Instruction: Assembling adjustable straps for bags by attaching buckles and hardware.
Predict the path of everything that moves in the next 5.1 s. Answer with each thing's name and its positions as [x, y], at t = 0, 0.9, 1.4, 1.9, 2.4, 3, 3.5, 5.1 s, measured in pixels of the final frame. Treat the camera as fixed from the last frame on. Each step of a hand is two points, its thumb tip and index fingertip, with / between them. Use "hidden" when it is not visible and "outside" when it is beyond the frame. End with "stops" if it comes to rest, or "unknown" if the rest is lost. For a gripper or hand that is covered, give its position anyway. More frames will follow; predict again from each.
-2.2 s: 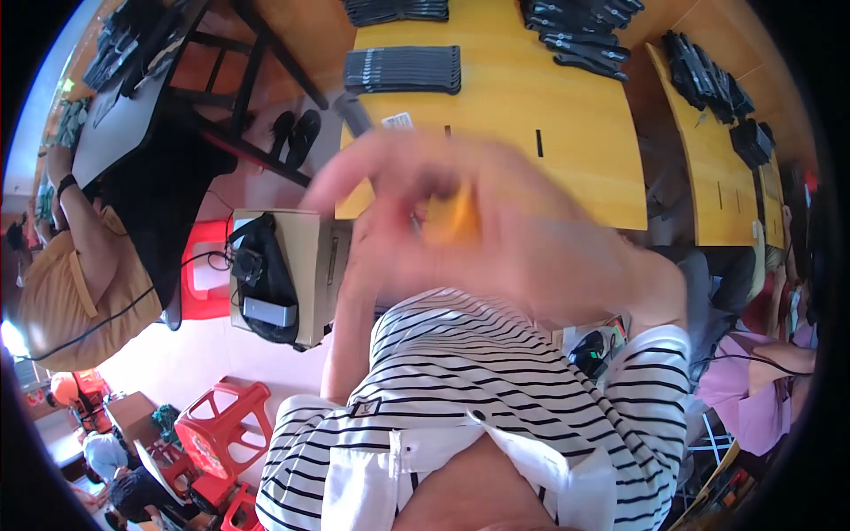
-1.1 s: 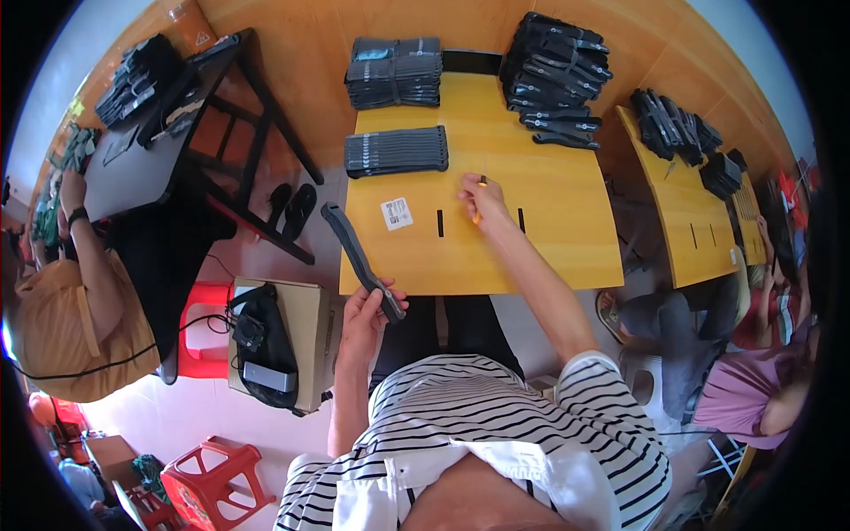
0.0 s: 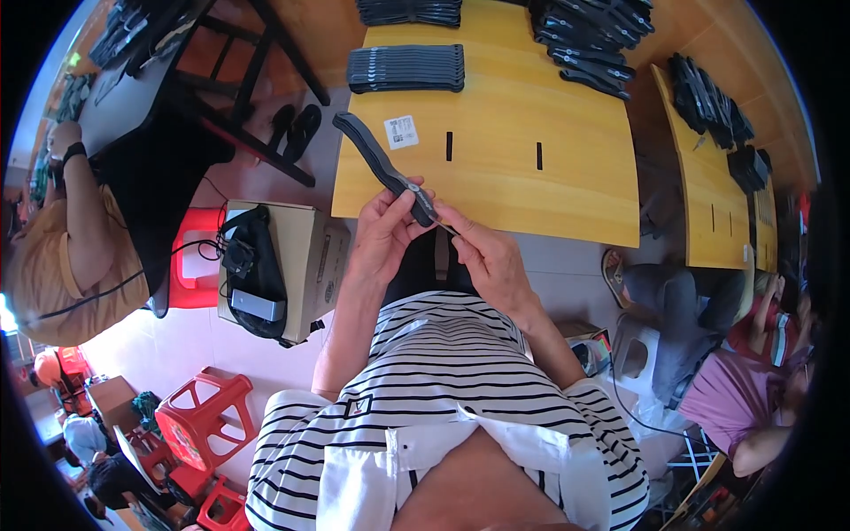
stack of black hook-and-loop straps: [384, 169] [384, 175] [371, 162] [371, 157] [371, 168] [383, 154] [385, 151] [376, 140]
yellow-handled awl: [453, 234] hidden hidden hidden hidden [466, 216] hidden [481, 238]
left hand: [405, 190]/[418, 180] [414, 193]/[422, 181] [422, 189]/[420, 176] [423, 186]/[415, 169] [423, 200]/[417, 184] [421, 176]/[424, 166] [434, 176]/[432, 164] [451, 184]/[447, 161]
right hand: [458, 241]/[445, 207] [465, 238]/[449, 204] [467, 236]/[452, 198] [468, 220]/[449, 185] [459, 235]/[448, 208] [471, 226]/[452, 189] [478, 223]/[464, 187] [478, 216]/[472, 177]

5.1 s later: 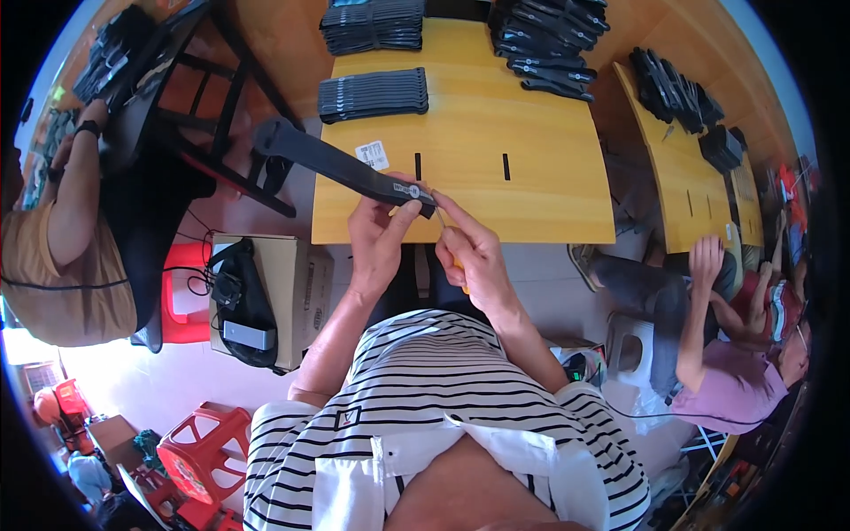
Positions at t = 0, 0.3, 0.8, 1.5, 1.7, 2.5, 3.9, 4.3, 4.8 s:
stack of black hook-and-loop straps: [345, 169] [346, 170] [338, 156] [403, 162] [360, 169] [357, 158] [400, 176] [410, 187] [435, 190]
yellow-handled awl: [453, 252] [454, 242] hidden hidden hidden hidden [459, 245] [463, 251] [473, 240]
left hand: [418, 204]/[413, 182] [409, 200]/[406, 182] [405, 193]/[401, 172] [441, 207]/[438, 194] [414, 204]/[412, 188] [380, 194]/[390, 182] [425, 228]/[430, 206] [425, 225]/[437, 212] [438, 234]/[447, 227]
right hand: [448, 232]/[439, 195] [453, 229]/[441, 194] [447, 216]/[435, 194] [462, 243]/[454, 220] [450, 227]/[442, 202] [434, 240]/[416, 213] [456, 244]/[434, 223] [457, 241]/[437, 224] [448, 247]/[454, 239]

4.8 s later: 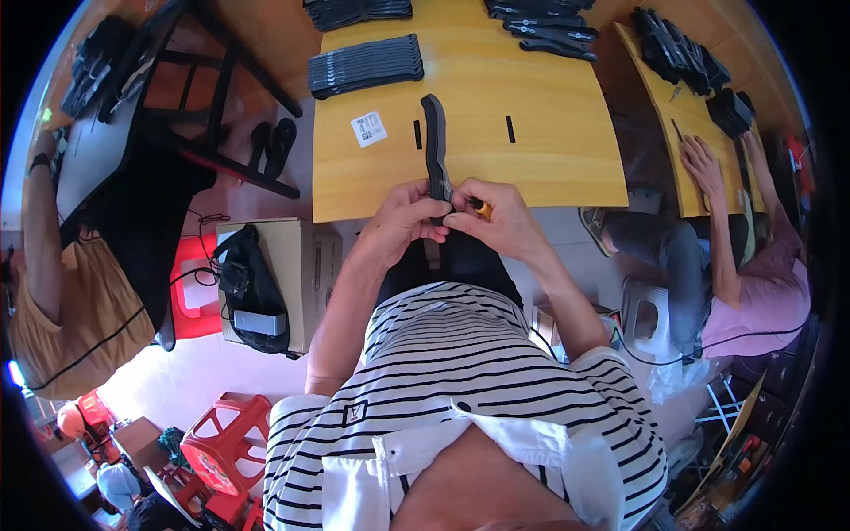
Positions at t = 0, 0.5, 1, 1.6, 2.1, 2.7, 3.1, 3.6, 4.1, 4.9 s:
stack of black hook-and-loop straps: [436, 157] [451, 178] [468, 182] [448, 190] [458, 170] [463, 233] [357, 168] [367, 163] [362, 156] [362, 156]
single black strap with logo: hidden hidden hidden hidden hidden [592, 115] [593, 132] [535, 145] [473, 202] [460, 117]
yellow-handled awl: [479, 207] [488, 222] [485, 218] [527, 211] [487, 243] [632, 133] [635, 165] [602, 186] [552, 183] [531, 116]
left hand: [442, 202]/[451, 195] [441, 211]/[457, 204] [452, 219]/[466, 211] [442, 225]/[454, 211] [457, 210]/[462, 195] [441, 273]/[457, 264] [356, 182]/[367, 185] [376, 169]/[355, 151] [440, 201]/[437, 206] [416, 112]/[410, 118]
right hand: [454, 216]/[459, 207] [472, 201]/[484, 218] [468, 214]/[488, 226] [502, 207]/[517, 198] [451, 244]/[464, 212] [656, 97]/[651, 111] [635, 125]/[630, 124] [589, 172]/[574, 165] [526, 199]/[525, 189] [511, 116]/[515, 124]

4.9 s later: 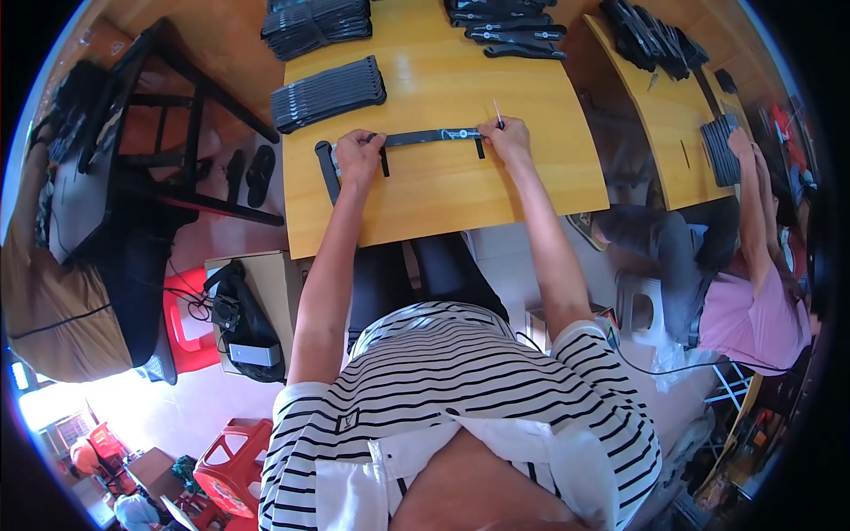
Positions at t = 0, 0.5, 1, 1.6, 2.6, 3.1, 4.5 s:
stack of black hook-and-loop straps: [331, 183] [331, 183] [331, 183] [331, 183] [331, 183] [331, 183] [305, 211]
yellow-handled awl: [501, 125] [497, 125] [497, 124] [498, 120] [511, 143] [530, 131] outside
left hand: [382, 136]/[377, 143] [378, 137]/[369, 143] [380, 143]/[371, 144] [376, 139]/[366, 138] outside [408, 330]/[434, 245] [289, 212]/[319, 206]
right hand: [480, 128]/[485, 135] [478, 129]/[484, 134] [478, 128]/[486, 133] [477, 123]/[485, 126] [494, 124]/[495, 124] [503, 127]/[504, 128] outside

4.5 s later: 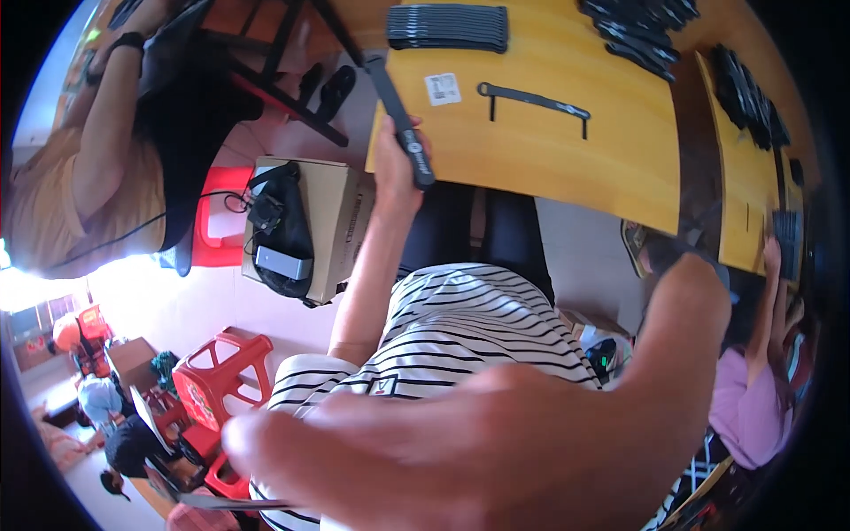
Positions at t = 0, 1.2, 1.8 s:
stack of black hook-and-loop straps: [401, 122] [435, 110] [423, 115]
yellow-handled awl: [286, 506] [514, 179] [519, 180]
left hand: [383, 118]/[417, 122] [450, 113]/[456, 113] [482, 134]/[468, 123]
right hand: [356, 530]/[355, 494] [512, 183]/[502, 145] [521, 182]/[509, 140]

